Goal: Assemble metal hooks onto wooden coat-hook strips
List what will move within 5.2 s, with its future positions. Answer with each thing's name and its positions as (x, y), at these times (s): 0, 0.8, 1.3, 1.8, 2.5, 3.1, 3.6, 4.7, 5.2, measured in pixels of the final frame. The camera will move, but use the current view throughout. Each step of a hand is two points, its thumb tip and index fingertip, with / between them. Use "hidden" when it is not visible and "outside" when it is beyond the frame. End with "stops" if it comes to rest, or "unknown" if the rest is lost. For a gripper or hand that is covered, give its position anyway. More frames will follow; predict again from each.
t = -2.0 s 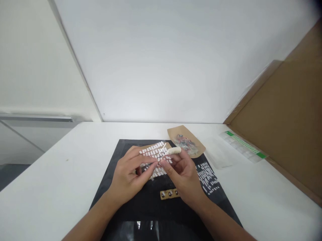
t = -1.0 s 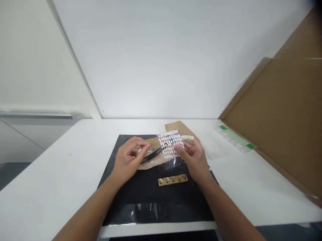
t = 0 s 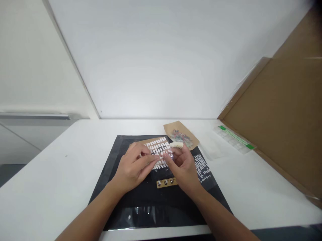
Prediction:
left hand: (153, 160)/(158, 157) (154, 161)/(160, 157) (154, 162)/(161, 157) (138, 145)/(142, 142) (141, 146)/(146, 137) (150, 154)/(151, 152) (151, 155)/(151, 151) (152, 158)/(150, 153) (150, 154)/(150, 152)

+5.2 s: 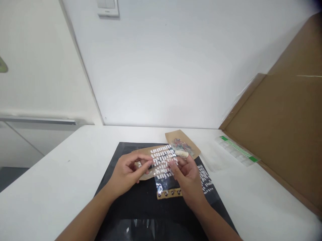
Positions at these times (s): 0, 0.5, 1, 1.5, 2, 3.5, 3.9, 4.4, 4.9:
clear sheet of white adhesive pads: (164, 163) (164, 163) (163, 164) (164, 164) (165, 163) (164, 163) (164, 163) (166, 162) (236, 177)
left hand: (152, 162)/(152, 160) (152, 162)/(152, 159) (150, 160)/(151, 156) (152, 162)/(151, 156) (152, 162)/(151, 157) (153, 162)/(152, 157) (151, 161)/(152, 157) (148, 156)/(149, 155) (155, 163)/(154, 162)
right hand: (170, 160)/(174, 155) (170, 160)/(175, 156) (170, 161)/(174, 157) (170, 162)/(174, 155) (170, 162)/(175, 155) (170, 162)/(174, 155) (170, 161)/(174, 154) (173, 159)/(176, 154) (246, 181)/(252, 181)

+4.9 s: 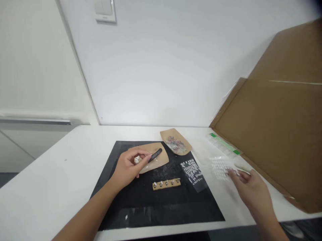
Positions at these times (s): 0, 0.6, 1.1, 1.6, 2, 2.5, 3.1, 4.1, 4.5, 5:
left hand: (150, 157)/(150, 156) (166, 182)/(166, 181) (167, 186)/(168, 184) (167, 183)/(168, 181) (165, 181)/(166, 179) (165, 178)/(165, 177) (165, 175)/(164, 174) (167, 181)/(167, 173) (168, 186)/(170, 177) (165, 183)/(168, 180)
right hand: (229, 170)/(235, 170) (182, 192)/(183, 179) (176, 188)/(178, 177) (173, 187)/(175, 179) (173, 183)/(174, 175) (170, 179)/(172, 175) (169, 175)/(170, 170) (175, 177)/(178, 174) (175, 184)/(173, 184) (173, 185)/(171, 184)

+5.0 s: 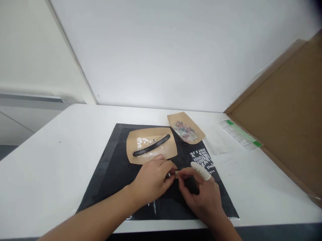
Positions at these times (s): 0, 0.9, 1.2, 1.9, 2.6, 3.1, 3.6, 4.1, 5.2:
wooden strip with metal hooks: (170, 175) (170, 175) (170, 175) (170, 174) (174, 175) (177, 175) (177, 175) (177, 176) (174, 176)
left hand: (173, 175)/(176, 172) (173, 175)/(175, 175) (174, 175)/(176, 175) (173, 174)/(176, 173) (175, 174)/(175, 178) (175, 174)/(171, 180) (174, 174)/(173, 180) (173, 174)/(177, 177) (164, 158)/(168, 161)
right hand: (182, 178)/(180, 176) (181, 177)/(180, 175) (181, 177)/(180, 176) (181, 175)/(180, 175) (181, 178)/(179, 175) (200, 174)/(199, 169) (234, 159)/(219, 154) (211, 161)/(212, 159) (216, 194)/(213, 182)

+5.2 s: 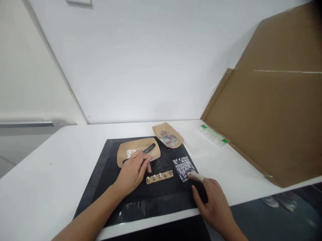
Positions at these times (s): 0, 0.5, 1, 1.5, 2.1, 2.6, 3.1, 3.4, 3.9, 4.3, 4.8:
left hand: (147, 160)/(152, 163) (122, 197)/(127, 176) (117, 218)/(121, 214) (116, 233)/(120, 225) (115, 235)/(122, 233) (162, 137)/(160, 137) (162, 132)/(161, 132) (149, 133)/(150, 134) (135, 146)/(137, 147) (131, 147)/(133, 146) (126, 142)/(132, 137)
right hand: (195, 186)/(191, 176) (193, 187)/(190, 176) (194, 185)/(191, 174) (195, 186)/(192, 175) (195, 193)/(191, 177) (196, 194)/(192, 177) (197, 193)/(192, 175) (198, 193)/(192, 177) (196, 194)/(191, 178) (197, 183)/(192, 171) (182, 142)/(191, 149)

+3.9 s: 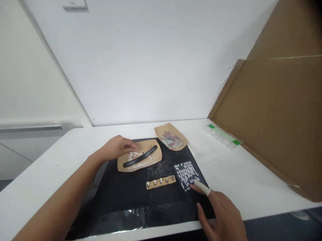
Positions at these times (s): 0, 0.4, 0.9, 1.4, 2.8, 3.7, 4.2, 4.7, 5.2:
left hand: (135, 149)/(137, 150) (131, 149)/(133, 148) (125, 145)/(132, 139) (131, 147)/(137, 133) (131, 152)/(139, 139) (131, 154)/(139, 140) stops
right hand: (201, 204)/(195, 185) (201, 191)/(195, 178) (184, 145)/(194, 153) (178, 160)/(179, 159) (186, 159)/(187, 160) (183, 157)/(187, 159) (185, 151)/(188, 156) (185, 162)/(187, 161) (183, 164)/(184, 161)

